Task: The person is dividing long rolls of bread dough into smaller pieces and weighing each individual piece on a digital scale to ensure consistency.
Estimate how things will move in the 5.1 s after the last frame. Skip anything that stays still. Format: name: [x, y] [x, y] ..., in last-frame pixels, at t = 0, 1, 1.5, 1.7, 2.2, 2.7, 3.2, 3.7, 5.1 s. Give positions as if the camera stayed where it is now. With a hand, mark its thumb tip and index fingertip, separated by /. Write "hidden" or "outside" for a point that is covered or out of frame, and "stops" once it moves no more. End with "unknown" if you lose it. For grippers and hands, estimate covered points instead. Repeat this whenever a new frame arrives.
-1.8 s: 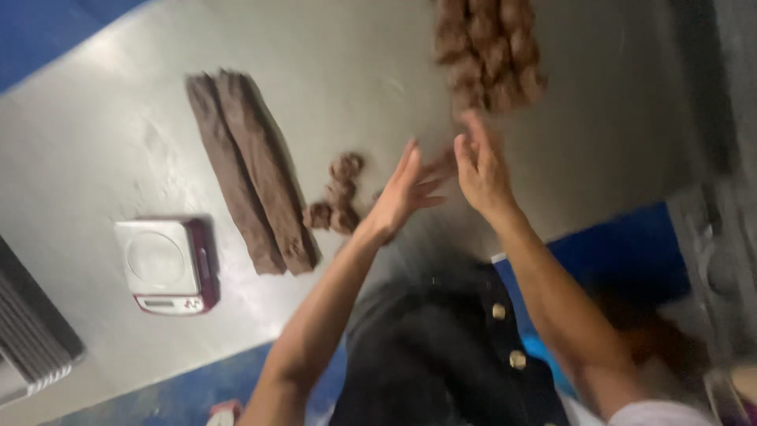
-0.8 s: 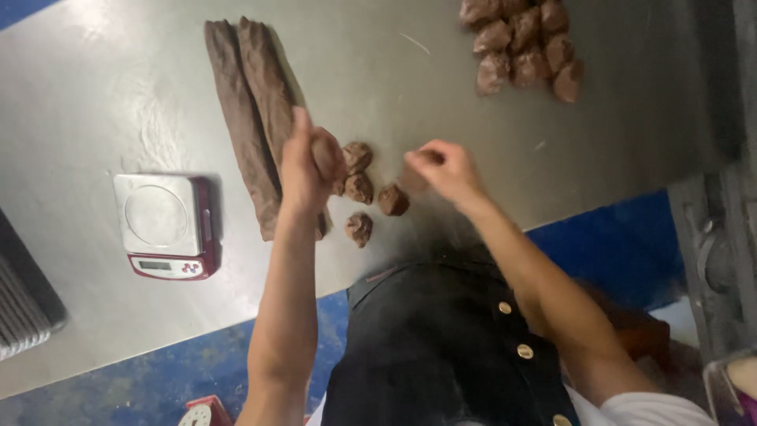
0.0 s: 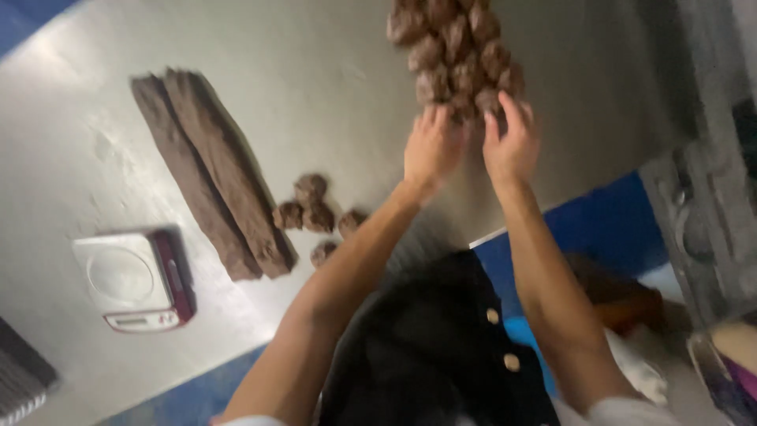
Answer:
brown dough piece: [310, 188] [413, 203] [429, 130] [434, 125] stops
brown dough piece: [287, 215] [227, 249] [358, 236] [353, 231] [382, 206] [481, 158] [460, 150] stops
brown dough piece: [317, 217] [317, 217] [317, 217] [317, 217] [317, 217] [316, 218] [419, 224] [497, 134] [485, 149]
brown dough piece: [351, 224] [351, 224] [351, 224] [351, 224] [351, 224] [351, 224] [351, 224] [351, 224] [493, 183]
brown dough piece: [324, 253] [324, 253] [324, 253] [324, 253] [324, 253] [324, 253] [324, 253] [325, 257] [466, 174]
left hand: [462, 133]/[452, 109] [200, 237]/[224, 230] [348, 202]/[365, 235] [352, 211]/[359, 228] [370, 205]/[380, 192] [324, 223]/[311, 208] [403, 271]/[389, 212] [327, 269]/[331, 253] [209, 262]/[186, 245]
right hand: [486, 118]/[500, 93] [404, 170]/[391, 194] [422, 148]/[431, 122] [429, 143]/[436, 120] [399, 165]/[409, 139] [462, 164]/[486, 139] [420, 204]/[409, 203] [480, 148]/[503, 121] [497, 185]/[509, 167]

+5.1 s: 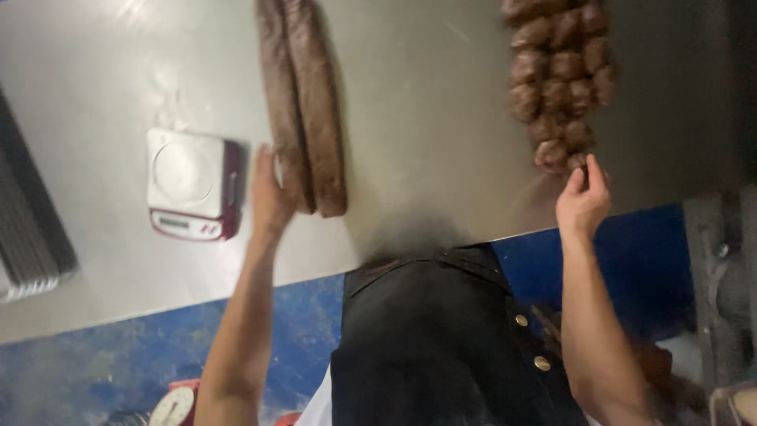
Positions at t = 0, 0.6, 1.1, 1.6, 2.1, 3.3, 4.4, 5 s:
long brown dough roll: [318, 101] [318, 101] [326, 125] [299, 187] [155, 270] [182, 266] [161, 269] [144, 273]
brown dough piece: hidden hidden hidden hidden hidden [64, 229] [146, 190] [126, 194]
left hand: [295, 170]/[281, 147] [212, 172]/[185, 161] [273, 211]/[271, 199] [209, 251]/[218, 207] [157, 307]/[126, 253] [214, 281]/[213, 270] [194, 273]/[189, 264] [175, 278]/[172, 273]
right hand: [580, 169]/[596, 155] [372, 141]/[378, 119] [275, 42]/[286, 18] [209, 193]/[213, 170] [187, 276]/[194, 264] [20, 277]/[21, 252] [188, 266]/[191, 260] [143, 194]/[114, 160]

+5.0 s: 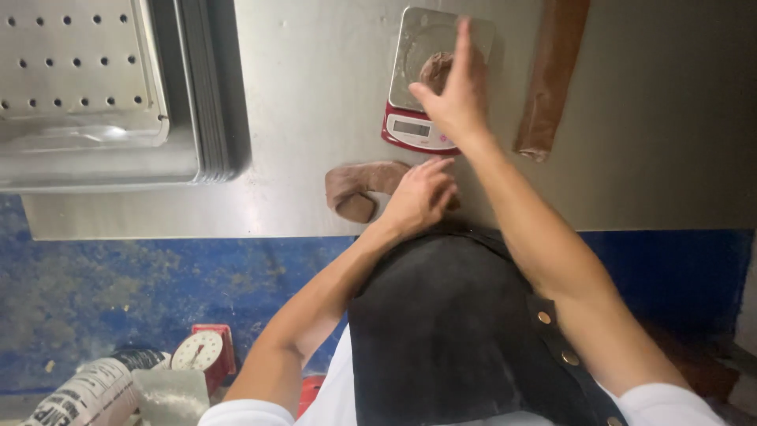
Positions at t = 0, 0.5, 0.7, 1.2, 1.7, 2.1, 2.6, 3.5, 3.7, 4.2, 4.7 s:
brown dough piece: [438, 71] [537, 111] [644, 115] [652, 120] stops
brown dough piece: hidden hidden hidden hidden [448, 177] [429, 55] [431, 64] [438, 75] [444, 78] [439, 63] [439, 63]
left hand: [452, 188]/[450, 182] [444, 162]/[434, 171] [433, 180]/[424, 165] [433, 188]/[436, 175] [434, 173]/[430, 171] [419, 181]/[416, 166] [433, 191]/[432, 166] [436, 97]/[436, 46] [448, 90]/[460, 58] [452, 81]/[448, 75] [434, 107]/[436, 112]
right hand: [420, 81]/[470, 19] [528, 109]/[562, 76] [609, 135]/[656, 122] [429, 173]/[439, 153] [439, 169]/[442, 183] [441, 104]/[446, 69] [433, 179]/[438, 170] [442, 71]/[449, 63] [454, 83]/[454, 79] [466, 100]/[457, 83] [474, 109]/[470, 106]

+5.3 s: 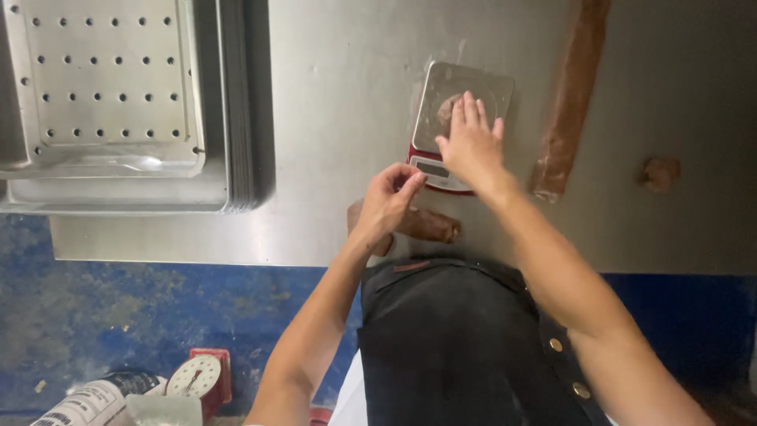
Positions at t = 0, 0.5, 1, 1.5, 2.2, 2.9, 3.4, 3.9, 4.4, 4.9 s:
long brown dough roll: [405, 221] [405, 221] [394, 219] [387, 220] [388, 221] [384, 215] [390, 218] [392, 215] [414, 218] [414, 218]
brown dough piece: [452, 110] [462, 115] [462, 115] [591, 82] [677, 105] stops
brown dough piece: hidden hidden hidden hidden [450, 198] [469, 115] [469, 115] [469, 115] [471, 124] [467, 122]
left hand: [422, 175]/[423, 177] [449, 205]/[449, 217] [441, 218]/[436, 202] [430, 231]/[428, 210] [448, 227]/[442, 186] [417, 208]/[412, 197] [432, 220]/[428, 198] [452, 222]/[454, 208] [467, 135]/[472, 96] [475, 119]/[473, 100]
right hand: [441, 137]/[464, 98] [456, 210]/[454, 202] [480, 114]/[515, 55] [570, 91]/[624, 63] [445, 188]/[449, 190] [448, 176]/[452, 151] [440, 219]/[442, 209] [477, 199]/[475, 196] [476, 118]/[479, 113] [497, 128]/[485, 108]

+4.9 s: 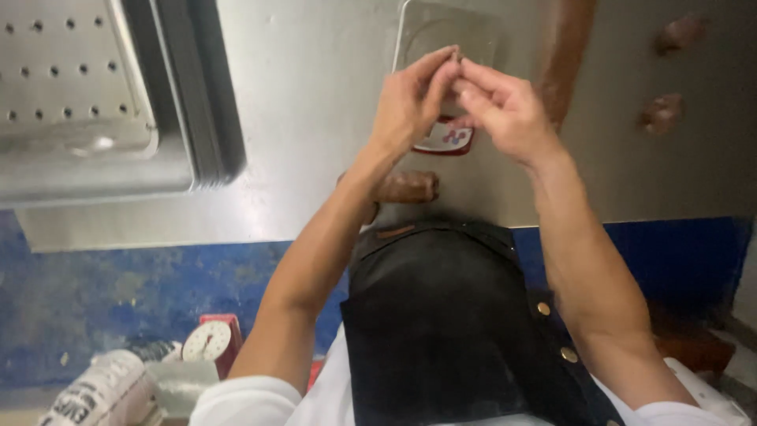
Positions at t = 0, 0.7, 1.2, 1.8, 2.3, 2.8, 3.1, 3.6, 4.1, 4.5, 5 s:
long brown dough roll: [390, 186] [378, 185] [382, 184] [381, 197] [380, 196] [395, 178] [385, 192] [375, 193] [376, 196] [373, 195] [366, 192]
brown dough piece: [448, 73] [441, 70] [684, 42] [617, 77] stops
brown dough piece: hidden hidden hidden [438, 174] [458, 163] [466, 57] [449, 75] stops
left hand: [454, 71]/[452, 47] [408, 189]/[409, 171] [411, 192]/[413, 173] [434, 191]/[435, 169] [445, 177]/[438, 163] [421, 183]/[419, 155] [408, 186]/[409, 168] [437, 191]/[434, 165] [439, 189]/[432, 180] [430, 191]/[421, 153] [428, 192]/[424, 167]
right hand: [477, 80]/[464, 56] [449, 63]/[453, 38] [621, 53]/[652, 27] [423, 175]/[430, 154] [448, 156]/[445, 167] [458, 120]/[473, 75] [432, 172]/[430, 152] [437, 178]/[440, 170] [444, 180]/[444, 175] [444, 113]/[463, 70] [429, 179]/[432, 170]

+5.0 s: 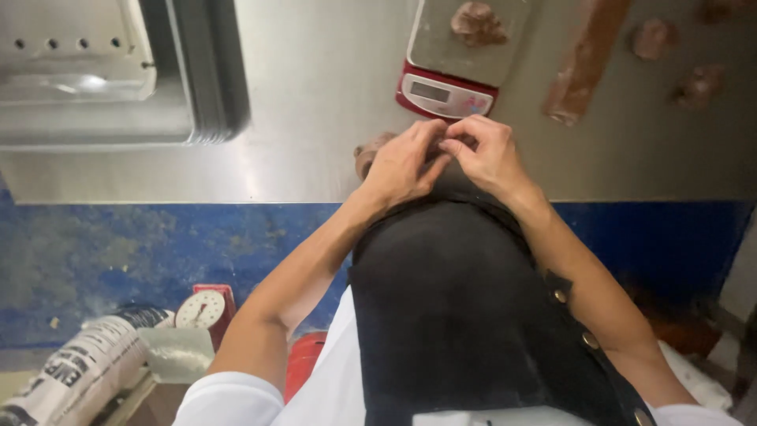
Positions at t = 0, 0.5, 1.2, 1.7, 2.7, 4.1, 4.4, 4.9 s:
long brown dough roll: [381, 151] [389, 155] [408, 158] [406, 157] [386, 158] [394, 161] [426, 167] [423, 157]
brown dough piece: [477, 24] [477, 24] [475, 24] [691, 73] [667, 101] stops
brown dough piece: hidden hidden hidden hidden [475, 218] [481, 19] [472, 29] [732, 93]
left hand: [444, 158]/[441, 129] [461, 169]/[477, 126] [418, 173]/[423, 136] [435, 162]/[427, 152] [456, 149]/[446, 139] [454, 174]/[459, 121] [435, 118]/[435, 111] [425, 148]/[420, 133]
right hand: [445, 143]/[448, 134] [515, 81]/[512, 64] [461, 22]/outside [662, 53]/[734, 24] [423, 233]/[430, 202] [465, 45]/outside [459, 30]/outside [719, 110]/outside

